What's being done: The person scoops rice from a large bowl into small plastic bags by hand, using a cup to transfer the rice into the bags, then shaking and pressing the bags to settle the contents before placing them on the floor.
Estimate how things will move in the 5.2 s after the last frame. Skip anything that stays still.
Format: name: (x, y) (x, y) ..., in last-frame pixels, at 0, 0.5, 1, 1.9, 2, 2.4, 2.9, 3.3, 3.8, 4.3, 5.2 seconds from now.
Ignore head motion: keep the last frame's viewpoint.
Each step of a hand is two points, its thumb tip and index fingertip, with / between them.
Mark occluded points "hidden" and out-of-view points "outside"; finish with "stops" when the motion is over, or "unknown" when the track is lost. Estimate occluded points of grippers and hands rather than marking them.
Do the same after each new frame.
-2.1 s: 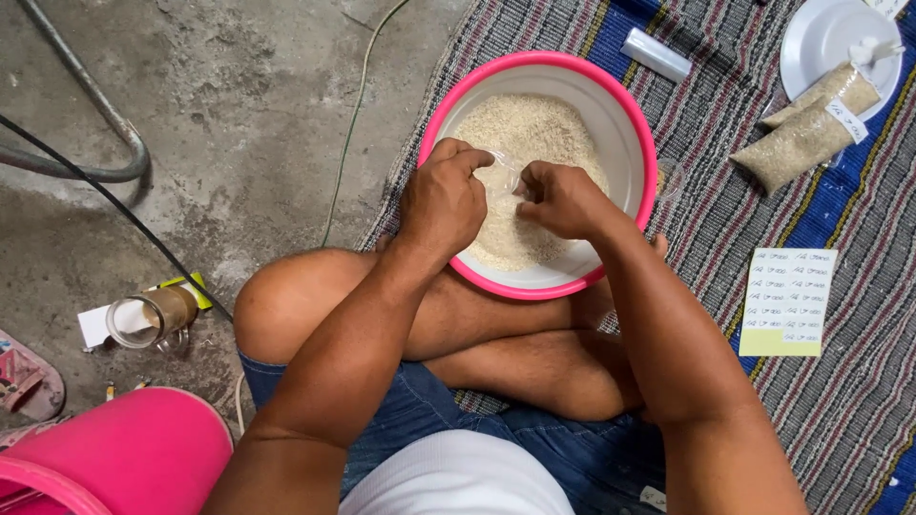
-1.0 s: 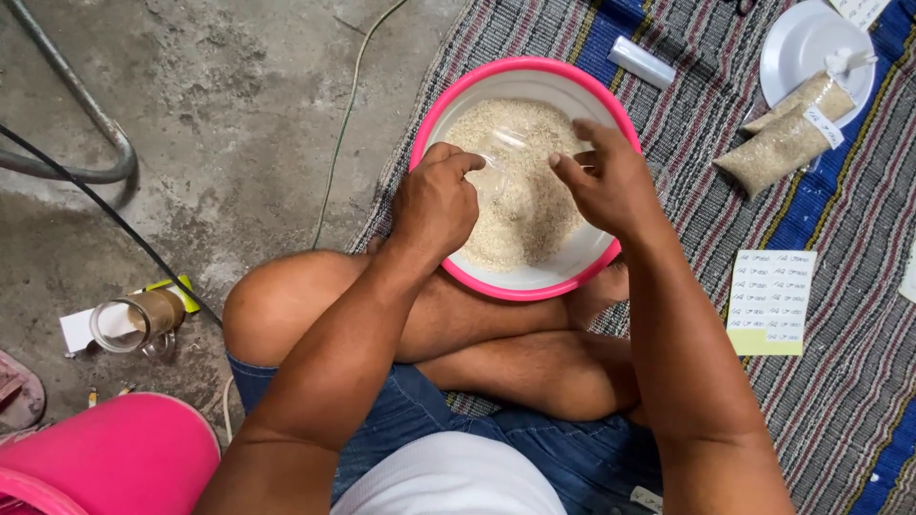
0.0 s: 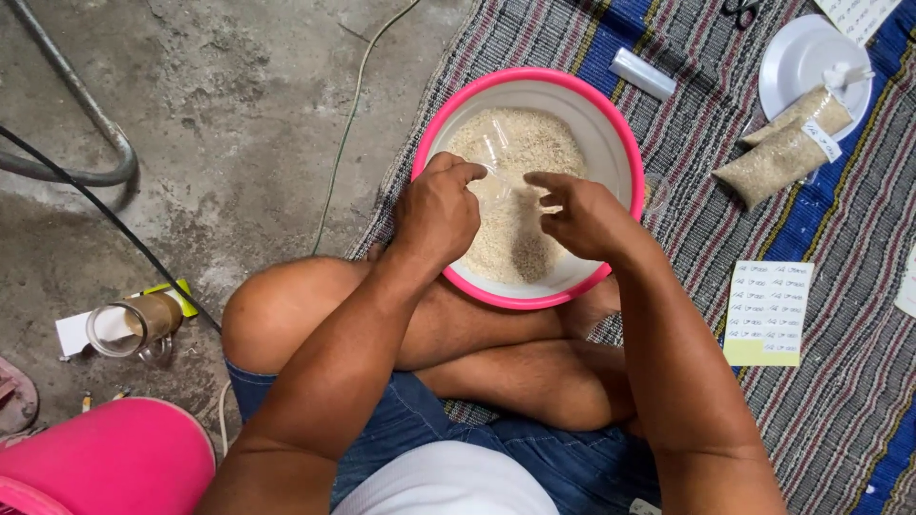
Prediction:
small clear plastic cup: (515, 207) (515, 207) (515, 207) (563, 183) (552, 190) (527, 201) (528, 195) (556, 190) (560, 203) (538, 191) (531, 192)
left hand: (458, 194)/(483, 179) (460, 195)/(483, 180) (461, 196)/(484, 179) (482, 212)/(500, 183) (486, 216)/(501, 182) (490, 222)/(503, 186) (480, 219)/(497, 182) (473, 209)/(489, 169) (471, 207)/(487, 167) (471, 204)/(486, 165) (460, 197)/(481, 151)
right hand: (551, 225)/(532, 181) (542, 208)/(534, 197) (540, 229)/(516, 176) (558, 221)/(564, 154) (553, 227)/(553, 161) (520, 232)/(526, 161) (517, 215)/(522, 149) (541, 207)/(554, 176) (552, 227)/(563, 204) (530, 214)/(532, 191) (540, 242)/(527, 242)

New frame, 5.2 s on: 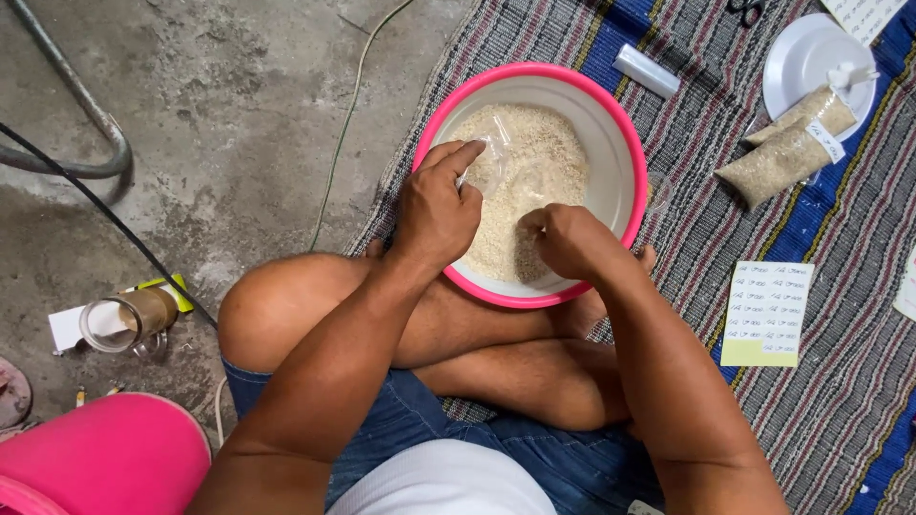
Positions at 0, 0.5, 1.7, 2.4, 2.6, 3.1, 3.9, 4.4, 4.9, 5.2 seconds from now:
right hand: (542, 240)/(529, 240) (534, 241)/(514, 231) (557, 189)/(554, 153) (555, 184)/(555, 156) (533, 221)/(520, 211) (514, 243)/(507, 235) (508, 252)/(500, 244) (505, 256)/(497, 248) (499, 255)/(494, 251) (498, 253)/(494, 252)

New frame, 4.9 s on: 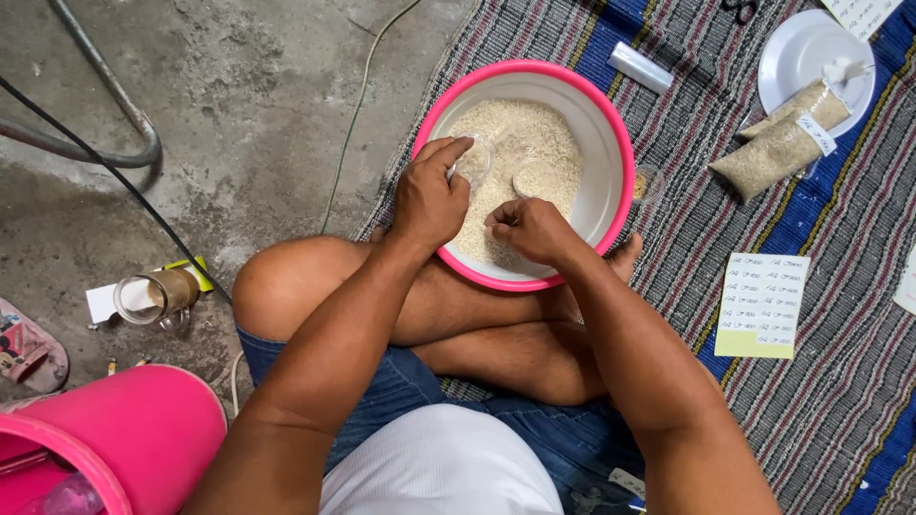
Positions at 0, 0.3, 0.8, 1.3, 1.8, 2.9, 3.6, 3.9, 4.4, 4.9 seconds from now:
open clear plastic bag: (475, 157) (475, 157) (473, 157) (472, 159) (475, 163) (458, 156) stops
left hand: (452, 183)/(473, 143) (452, 183)/(472, 143) (453, 182)/(472, 143) (451, 180)/(471, 142) (451, 177)/(476, 136) (443, 174)/(453, 139) (445, 174)/(455, 139) stops
right hand: (494, 236)/(491, 233) (494, 234)/(491, 233) (558, 192)/(548, 191) (658, 181)/(652, 182) (651, 164)/(652, 162) (505, 235)/(493, 229) (499, 234)/(490, 231) (500, 237)/(489, 233) (498, 235)/(489, 233) (529, 228)/(522, 227)

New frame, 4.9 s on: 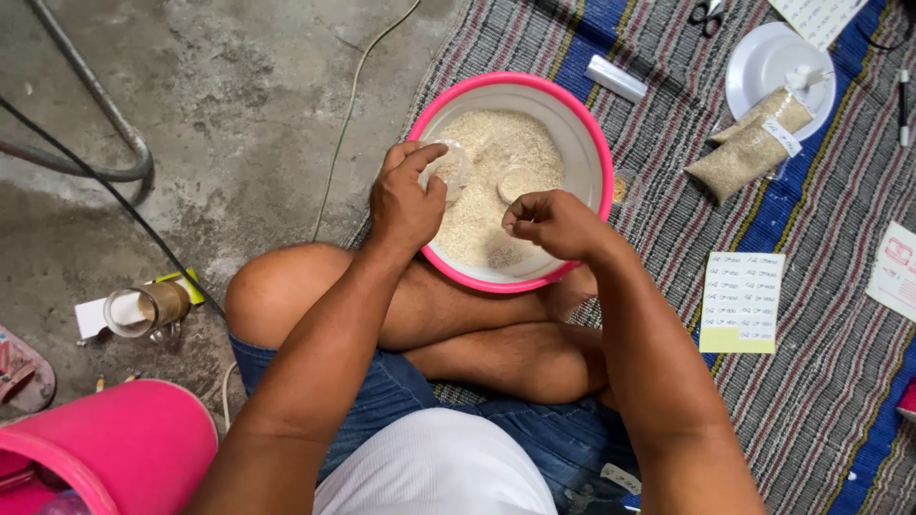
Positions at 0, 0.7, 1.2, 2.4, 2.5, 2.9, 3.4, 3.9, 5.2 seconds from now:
left hand: (435, 185)/(446, 152) (432, 182)/(446, 157) (394, 162)/(404, 124) (366, 163)/(368, 160) stops
right hand: (515, 232)/(508, 231) (640, 181)/(640, 180) (502, 248)/(496, 227) (538, 197)/(527, 170) (546, 197)/(532, 166) (529, 251)/(530, 237) (537, 202)/(530, 193) (533, 202)/(524, 194) (529, 204)/(524, 197)

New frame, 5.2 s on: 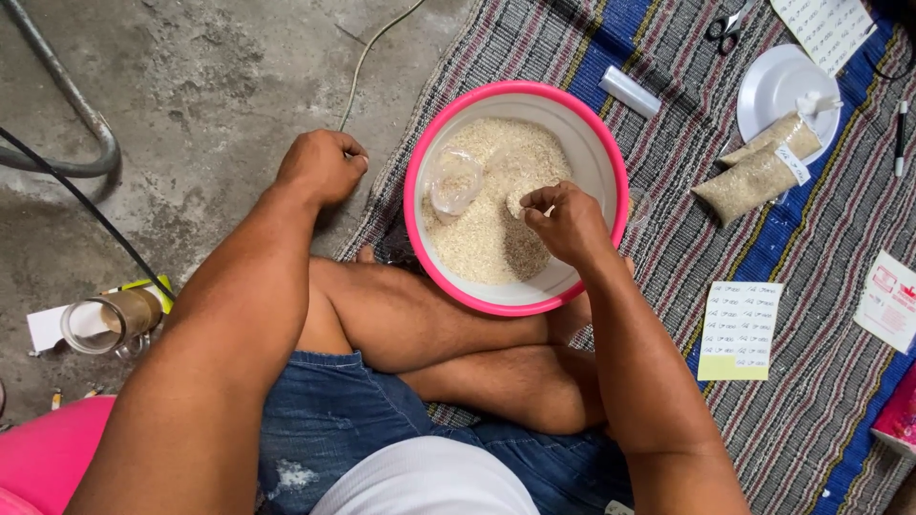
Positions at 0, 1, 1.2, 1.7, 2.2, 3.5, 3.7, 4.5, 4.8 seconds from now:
right hand: (530, 219)/(524, 211) (651, 189)/(652, 182) (658, 209)/(655, 208) (586, 236)/(574, 220) (477, 280)/(492, 261) (529, 233)/(538, 172) (528, 233)/(538, 171) (518, 248)/(503, 236) (510, 242)/(501, 228)

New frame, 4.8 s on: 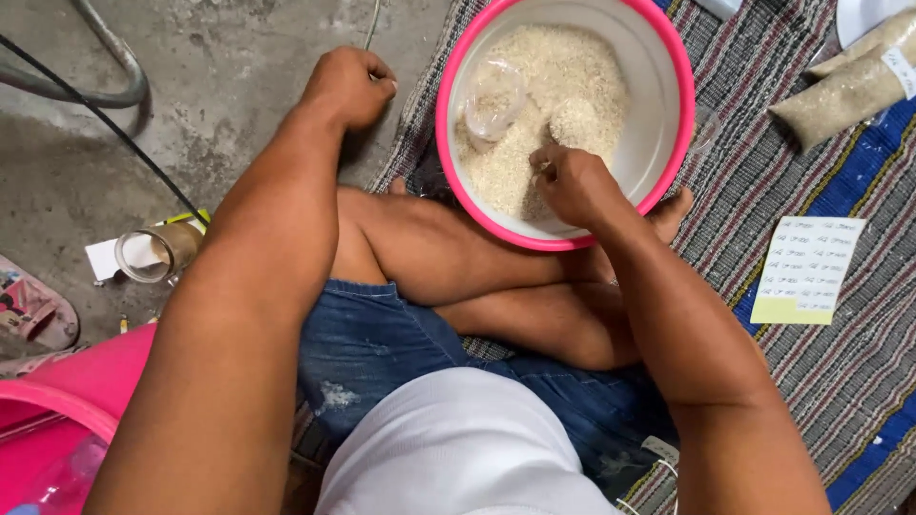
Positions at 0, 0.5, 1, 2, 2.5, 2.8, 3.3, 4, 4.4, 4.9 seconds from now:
left hand: (384, 90)/(386, 85) (385, 86)/(387, 81) (386, 87)/(388, 82) (387, 89)/(388, 84) (385, 89)/(387, 82) (384, 88)/(386, 83) (387, 91)/(388, 81) (383, 84)/(384, 80) (381, 78)/(384, 76) (376, 62)/(375, 57)
right hand: (545, 183)/(536, 166) (543, 178)/(532, 166) (531, 175)/(531, 165) (523, 174)/(527, 171) (523, 173)/(524, 172) (527, 175)/(524, 174) (560, 173)/(555, 167) (729, 125)/(726, 125) (619, 149)/(627, 91) (546, 143)/(570, 82)

